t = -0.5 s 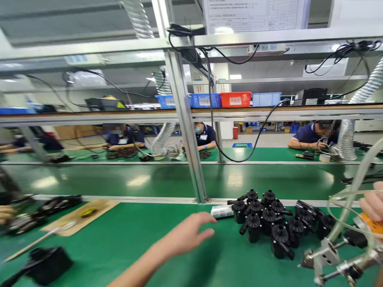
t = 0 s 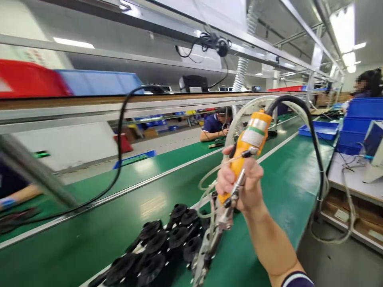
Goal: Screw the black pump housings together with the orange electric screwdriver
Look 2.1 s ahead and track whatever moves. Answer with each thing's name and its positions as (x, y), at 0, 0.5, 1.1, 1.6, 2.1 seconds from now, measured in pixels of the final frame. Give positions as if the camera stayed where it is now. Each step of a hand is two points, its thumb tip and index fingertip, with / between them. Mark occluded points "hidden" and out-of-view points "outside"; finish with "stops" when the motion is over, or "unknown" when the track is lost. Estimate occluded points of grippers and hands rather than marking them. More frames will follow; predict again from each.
orange electric screwdriver: (245, 155) (227, 171) (201, 183) (174, 199) (170, 205)
right hand: (244, 157)/(228, 154) (198, 205)/(205, 180) (164, 227)/(183, 194) (125, 262)/(156, 223) (125, 259)/(158, 220)

